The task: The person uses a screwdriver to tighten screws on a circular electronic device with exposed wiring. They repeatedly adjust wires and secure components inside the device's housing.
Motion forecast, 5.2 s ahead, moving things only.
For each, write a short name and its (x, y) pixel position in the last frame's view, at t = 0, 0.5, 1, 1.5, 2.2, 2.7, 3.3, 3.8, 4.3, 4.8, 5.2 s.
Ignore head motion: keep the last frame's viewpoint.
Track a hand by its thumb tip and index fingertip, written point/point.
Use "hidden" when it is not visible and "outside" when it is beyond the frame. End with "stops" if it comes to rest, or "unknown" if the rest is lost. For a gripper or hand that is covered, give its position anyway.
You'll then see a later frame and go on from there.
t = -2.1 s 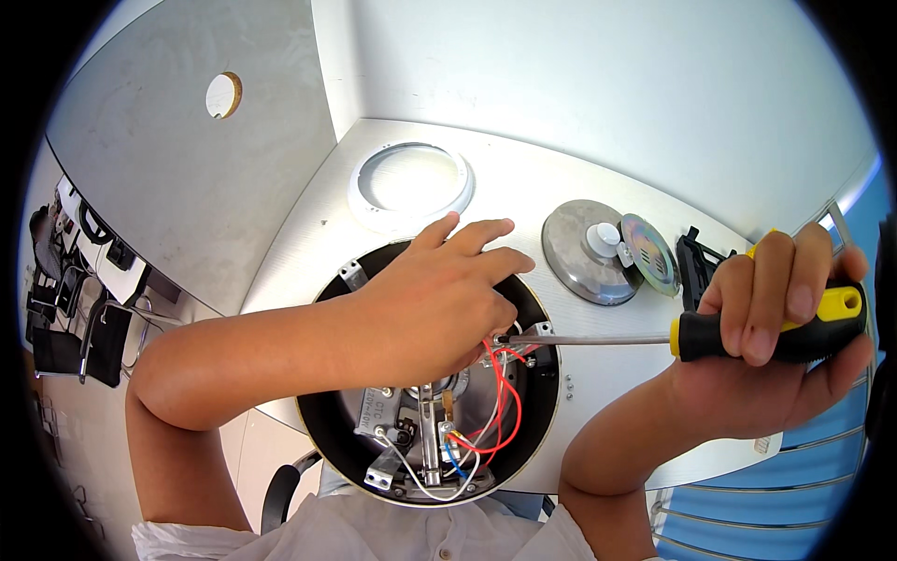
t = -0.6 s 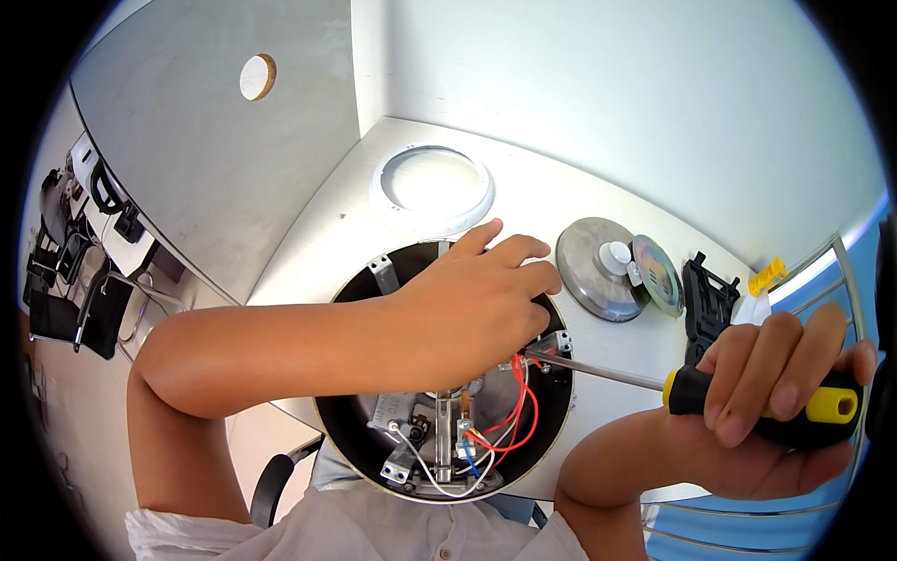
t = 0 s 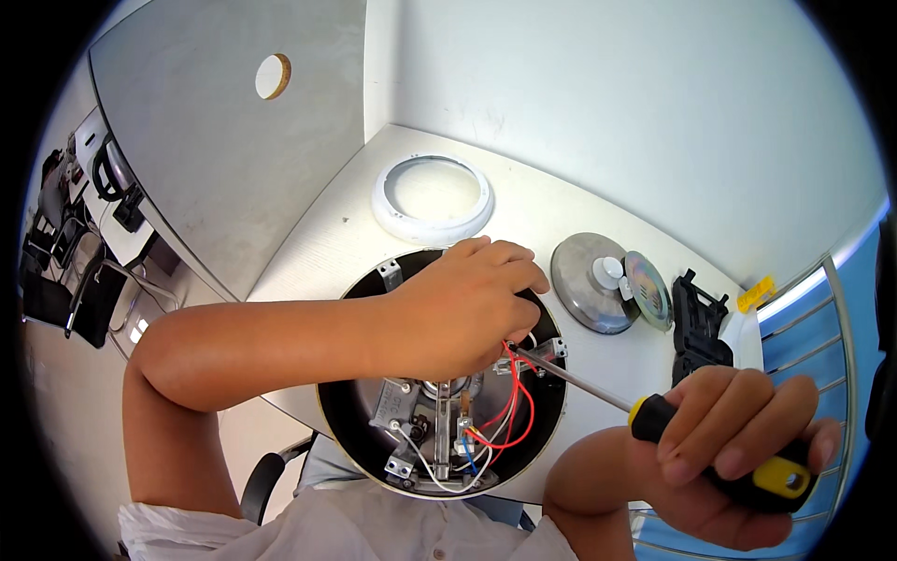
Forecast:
black and yellow screwdriver: (649, 417) (647, 429) (636, 436) (632, 435) (639, 439) (631, 436) (644, 437) (656, 441) (650, 437) (632, 405) (615, 399)
left hand: (492, 346)/(501, 340) (486, 338)/(496, 331) (471, 322)/(491, 312) (459, 350)/(473, 319) (472, 321)/(477, 314) (475, 346)/(466, 332) (470, 346)/(466, 338) (464, 347)/(452, 344) (472, 350)/(459, 345) (467, 333)/(466, 332) (469, 325)/(467, 318)

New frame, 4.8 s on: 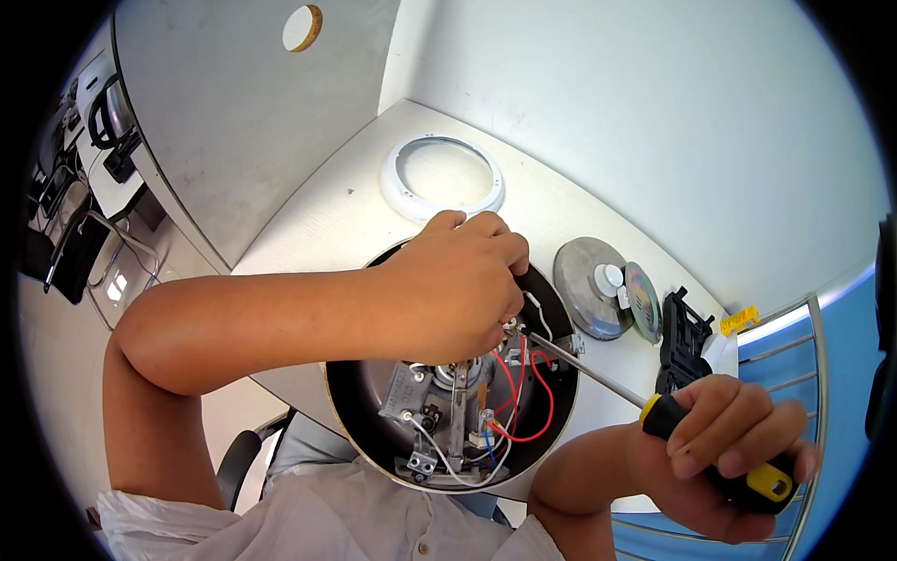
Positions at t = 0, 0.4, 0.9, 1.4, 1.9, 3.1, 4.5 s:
black and yellow screwdriver: (659, 415) (649, 408) (633, 412) (625, 420) (661, 411) (697, 463) (677, 279)
round electric cooker body with exposed wiring: (450, 369) (454, 365) (450, 354) (450, 345) (444, 368) (455, 386) (441, 386)
left hand: (482, 327)/(480, 326) (485, 318)/(482, 311) (498, 274)/(514, 255) (524, 200)/(548, 254) (487, 275)/(512, 293) (466, 337)/(499, 340) (483, 323)/(506, 327)
right hand: (747, 548)/(799, 459) (734, 557)/(793, 458) outside/(807, 487) outside/(798, 505) (776, 514)/(803, 433) unknown

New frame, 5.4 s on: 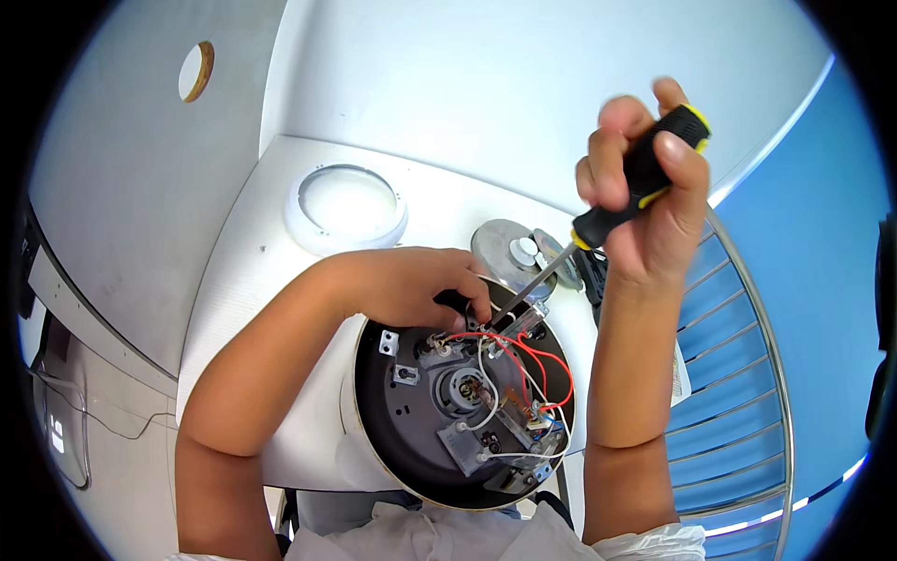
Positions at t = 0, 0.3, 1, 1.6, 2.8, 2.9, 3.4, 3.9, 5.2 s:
black and yellow screwdriver: (590, 230) (589, 225) (597, 243) (591, 239) (620, 239) (622, 239) (585, 234) (576, 227) (566, 265)
left hand: (451, 329)/(478, 324) (456, 312)/(488, 294) (469, 200)/(452, 140) (437, 166)/(439, 103) (510, 324)/(520, 262) (511, 317)/(521, 256) (505, 310)/(522, 259) (510, 281)/(525, 236) (500, 252)/(502, 213)
right hand: (674, 135)/(646, 86) (691, 130)/(653, 91) (713, 120)/(665, 95) (720, 114)/(678, 91) unknown

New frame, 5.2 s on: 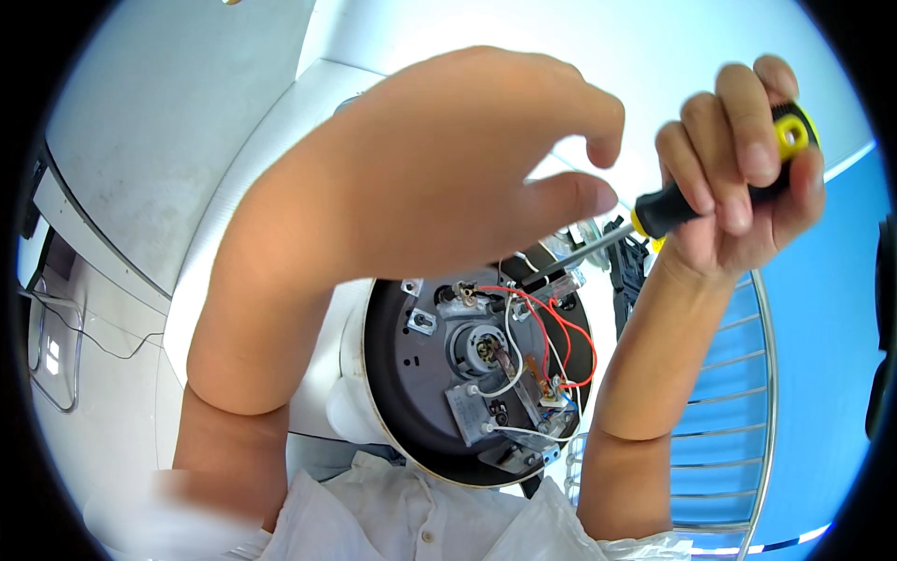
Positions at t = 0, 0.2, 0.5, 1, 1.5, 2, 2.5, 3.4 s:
black and yellow screwdriver: (650, 216) (655, 207) (664, 220) (665, 212) (670, 201) (671, 204) (679, 222) (674, 213)
left hand: (579, 188)/(586, 148) (607, 173)/(591, 124) (598, 139)/(574, 97) (588, 124)/(570, 86) (592, 113)/(557, 83) (584, 106)/(564, 88) (582, 114)/(580, 100) (585, 120)/(573, 106)
right hand: (816, 182)/(776, 97) (810, 123)/(746, 53) (805, 135)/(771, 80) (813, 158)/(761, 89) (802, 134)/(753, 66) (800, 142)/(774, 92) (832, 182)/(798, 105) (823, 178)/(795, 125)

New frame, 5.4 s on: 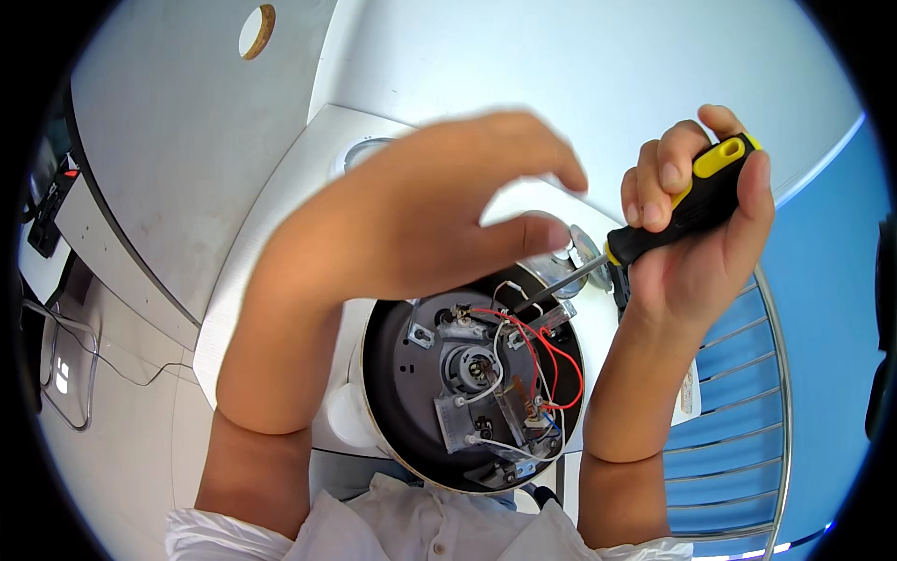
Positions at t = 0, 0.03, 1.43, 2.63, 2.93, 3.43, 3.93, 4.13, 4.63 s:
black and yellow screwdriver: (621, 247) (621, 245) (624, 244) (728, 379) (733, 372) (704, 327) (701, 349) (694, 352) (695, 359)
small metal screw: (296, 208) (296, 208) (296, 208) hidden hidden (517, 239) (564, 308) stops
left hand: (540, 236)/(568, 189) (529, 240)/(557, 198) (503, 261)/(514, 271) (293, 210)/(281, 200) (281, 203)/(272, 200) (480, 227)/(455, 215) (513, 311)/(518, 295) (519, 315)/(519, 296) (535, 315)/(512, 294)
right hand: (761, 155)/(710, 120) (757, 156)/(710, 121) (741, 144)/(702, 129) (788, 441)/(800, 398) (788, 438)/(797, 401) (783, 362)/(776, 334) (784, 384)/(784, 342) (781, 386)/(786, 342) (782, 399)/(784, 355)

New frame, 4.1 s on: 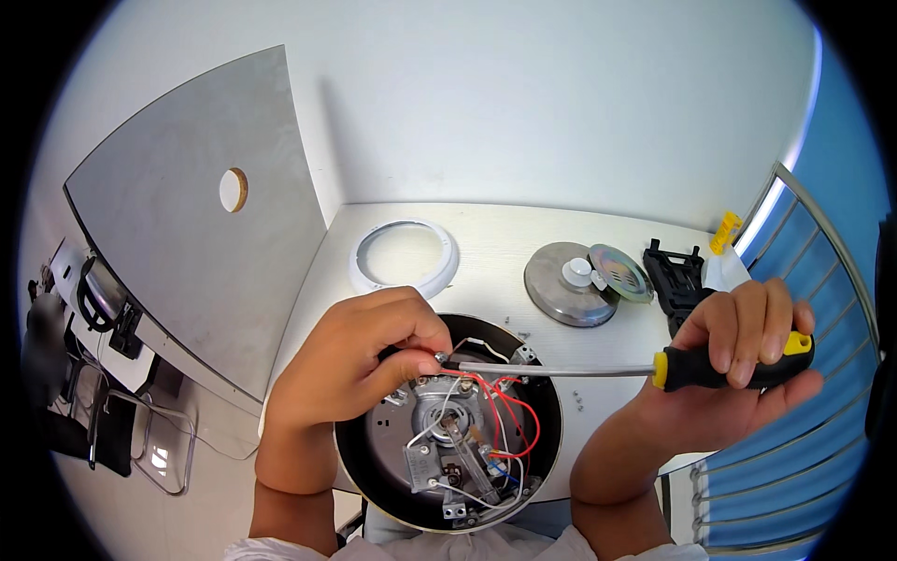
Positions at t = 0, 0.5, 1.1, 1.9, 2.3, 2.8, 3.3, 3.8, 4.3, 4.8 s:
black and yellow screwdriver: (670, 369) (673, 378) (664, 390) (621, 370) (678, 359) (648, 368) (491, 343) (491, 307) (482, 313) (385, 313)
small metal screw: (442, 358) (448, 355) (449, 354) (423, 352) (471, 344) (439, 372) (301, 364) (322, 371) (320, 372) (270, 369)
left hand: (436, 367)/(430, 351) (448, 365)/(431, 350) (452, 364)/(438, 349) (409, 354)/(437, 333) (428, 348)/(456, 355) (437, 352)/(451, 359) (419, 297)/(431, 286) (382, 263)/(387, 251) (387, 261)/(385, 249) (391, 261)/(388, 245)
right hand: (821, 380)/(809, 315) (821, 402)/(811, 336) (808, 437)/(806, 375) (793, 414)/(769, 345) (818, 392)/(806, 328) (811, 375)/(786, 319) (710, 282)/(601, 221) (593, 166)/(522, 160) (567, 174)/(494, 165) (318, 154)/(318, 157)

